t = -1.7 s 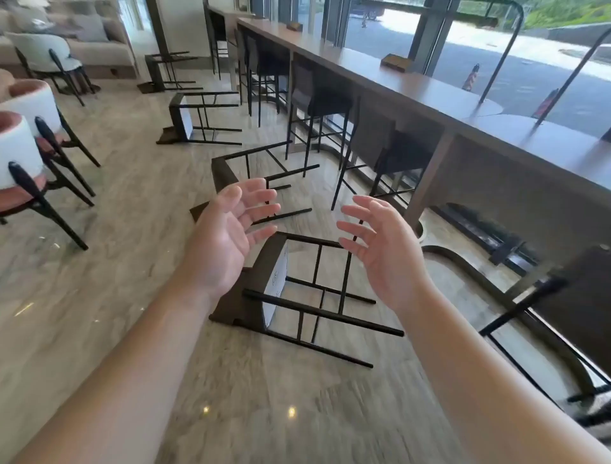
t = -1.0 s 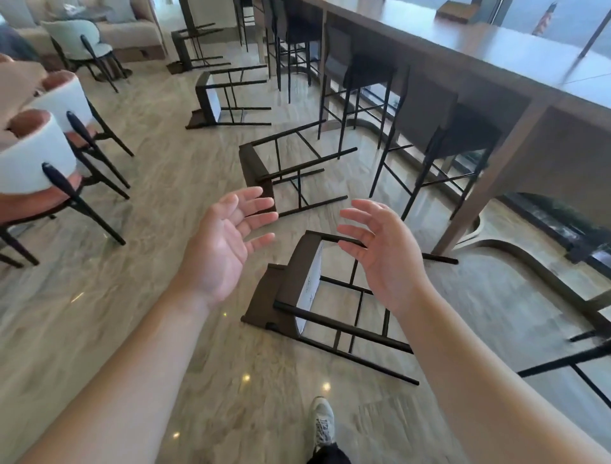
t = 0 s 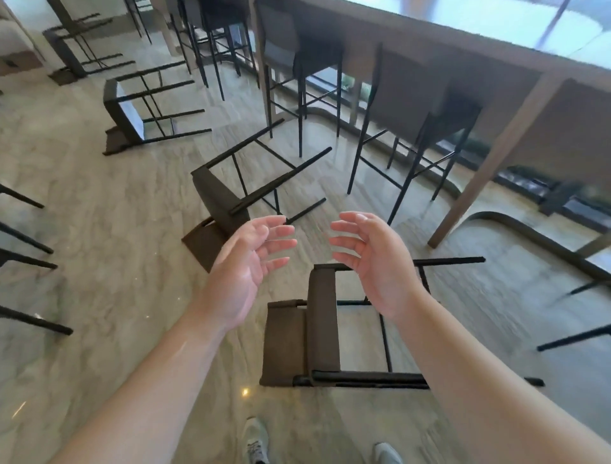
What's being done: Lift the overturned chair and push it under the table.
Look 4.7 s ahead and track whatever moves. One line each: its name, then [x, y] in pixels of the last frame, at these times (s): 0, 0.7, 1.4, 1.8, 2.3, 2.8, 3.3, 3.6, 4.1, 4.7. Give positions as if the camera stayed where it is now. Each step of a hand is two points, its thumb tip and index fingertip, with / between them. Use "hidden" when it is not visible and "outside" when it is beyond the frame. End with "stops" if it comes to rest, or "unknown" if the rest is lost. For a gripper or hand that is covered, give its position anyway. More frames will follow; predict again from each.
brown bar chair with black legs: [323, 323] [323, 323] [323, 323] [323, 323] [323, 323] [331, 338] [331, 342] [332, 341] [337, 341] [384, 330]
left hand: [266, 229]/[285, 220] [220, 229]/[244, 224] [241, 254]/[254, 245] [234, 281]/[247, 273] [259, 326]/[270, 315] [265, 338]/[280, 329] [273, 330]/[285, 328] [273, 331]/[285, 328] [267, 329]/[283, 327] [289, 324]/[307, 323]
right hand: [356, 220]/[337, 218] [287, 239]/[284, 236] [277, 260]/[275, 256] [246, 284]/[251, 280] [260, 335]/[269, 330] [257, 363]/[274, 352] [264, 348]/[280, 337] [266, 351]/[279, 336] [263, 352]/[277, 334] [287, 354]/[301, 328]

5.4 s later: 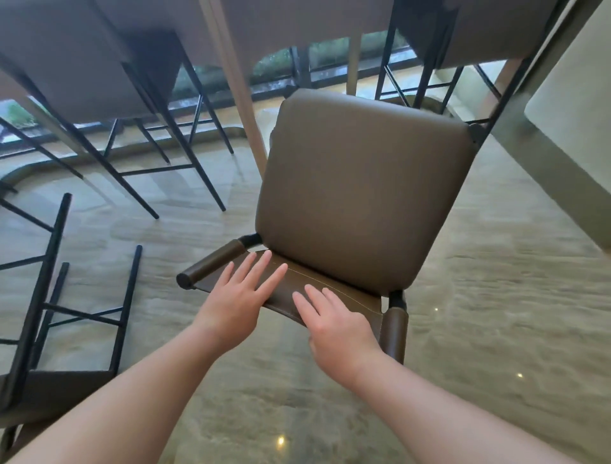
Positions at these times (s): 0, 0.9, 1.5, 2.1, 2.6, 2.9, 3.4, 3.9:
brown bar chair with black legs: [353, 206] [372, 93] [389, 84] [446, 89] [471, 108] [455, 128] [425, 156] [418, 212]
left hand: [246, 299]/[282, 263] [292, 151]/[314, 113] [322, 166]/[332, 129] [379, 195]/[380, 157] [387, 237]/[436, 198] [384, 243]/[429, 223] [365, 288]/[409, 262] [372, 377]/[434, 345]
right hand: [316, 334]/[296, 289] [385, 179]/[399, 151] [432, 182]/[443, 158] [502, 212]/[497, 182] [570, 281]/[514, 234] [574, 308]/[509, 265] [545, 310]/[486, 279] [560, 374]/[464, 335]

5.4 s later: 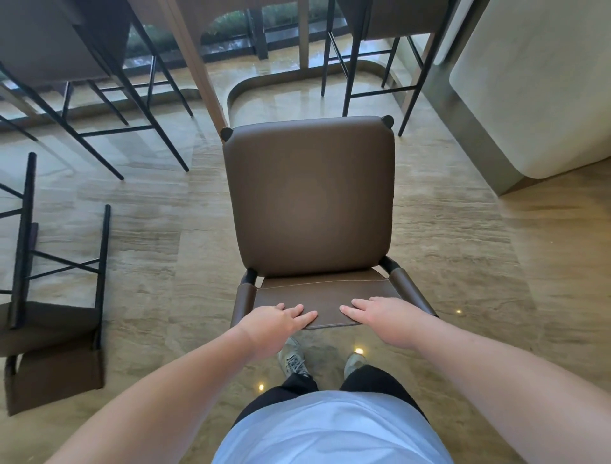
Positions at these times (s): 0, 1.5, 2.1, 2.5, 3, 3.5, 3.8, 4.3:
brown bar chair with black legs: [311, 210] [297, 65] [297, 53] [300, 47] [304, 47] [295, 47] [290, 57] [289, 60]
left hand: [273, 328]/[318, 307] [273, 103]/[273, 49] [267, 81]/[265, 42] [265, 74]/[257, 46] [245, 85]/[276, 66] [273, 94]/[272, 88] [268, 129]/[269, 98] [243, 129]/[232, 74]
right hand: [384, 314]/[339, 303] [342, 90]/[333, 51] [339, 74]/[337, 45] [342, 66]/[343, 44] [356, 75]/[327, 67] [343, 102]/[333, 87] [336, 83]/[342, 66] [345, 84]/[379, 42]

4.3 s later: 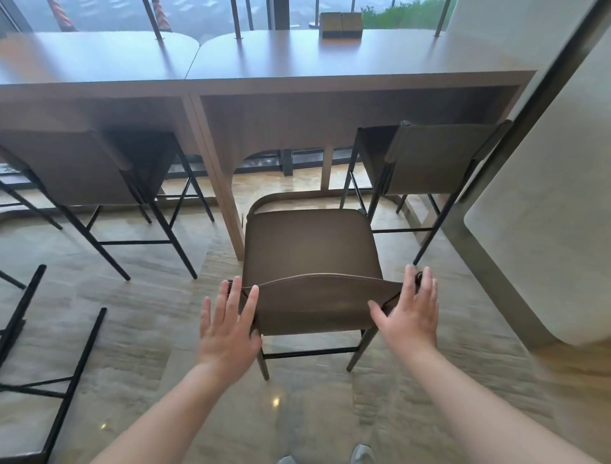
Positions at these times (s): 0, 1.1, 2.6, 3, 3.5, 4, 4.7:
brown bar chair with black legs: [313, 273] [311, 226] [313, 138] [309, 132] [302, 124] [310, 120] [322, 120]
left hand: [253, 336]/[250, 288] [264, 229]/[253, 197] [281, 114]/[276, 89] [286, 101]/[283, 79] [290, 93]/[290, 64] [288, 96]/[280, 66] [297, 97]/[278, 89]
right hand: [371, 303]/[410, 268] [369, 228]/[382, 190] [343, 111]/[351, 96] [340, 110]/[352, 97] [336, 112]/[350, 99] [338, 105]/[349, 88] [346, 100]/[347, 88]

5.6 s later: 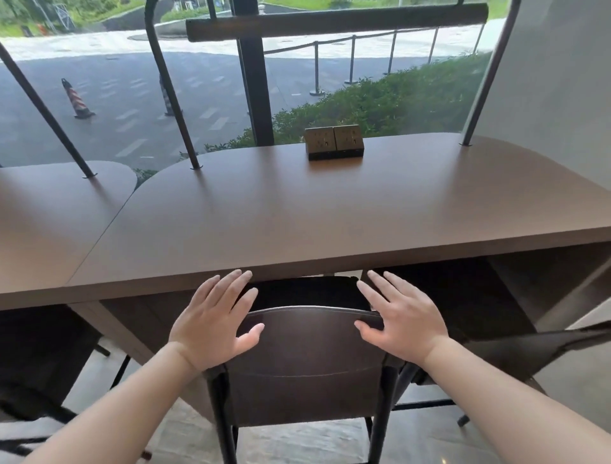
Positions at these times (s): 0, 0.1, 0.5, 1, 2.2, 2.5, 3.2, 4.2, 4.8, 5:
brown bar chair with black legs: [304, 349] [303, 345] [289, 340] [271, 344] [294, 352] [302, 347] [289, 338] [283, 341] stops
left hand: [257, 320]/[247, 289] [257, 314]/[248, 282] [240, 306]/[236, 275] [215, 309]/[213, 276] [245, 341]/[229, 294] [259, 339]/[239, 295] [242, 321]/[226, 276] [237, 341]/[226, 296] [239, 352]/[228, 308] [237, 349]/[226, 305]
right hand: [359, 321]/[363, 286] [357, 321]/[365, 285] [340, 326]/[353, 293] [313, 326]/[327, 293] [335, 331]/[347, 287] [346, 327]/[358, 283] [330, 325]/[339, 285] [324, 341]/[333, 300] [326, 351]/[337, 312] [324, 350]/[336, 313]

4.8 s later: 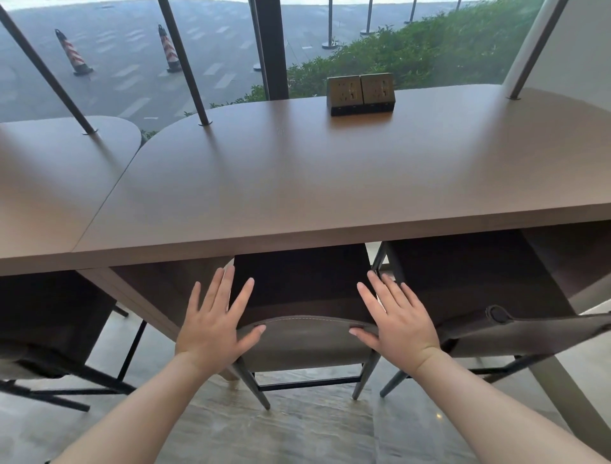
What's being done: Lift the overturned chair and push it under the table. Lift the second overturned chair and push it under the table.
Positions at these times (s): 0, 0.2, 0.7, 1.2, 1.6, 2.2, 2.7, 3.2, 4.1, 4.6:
left hand: [260, 324]/[247, 278] [258, 321]/[244, 275] [256, 322]/[241, 279] [256, 322]/[243, 280] [259, 326]/[247, 282] [252, 381]/[239, 320] outside unknown
right hand: [354, 326]/[365, 285] [351, 325]/[363, 285] [350, 330]/[360, 290] [350, 330]/[361, 293] [349, 328]/[361, 292] [332, 383]/[340, 327] outside/[304, 443] outside unknown

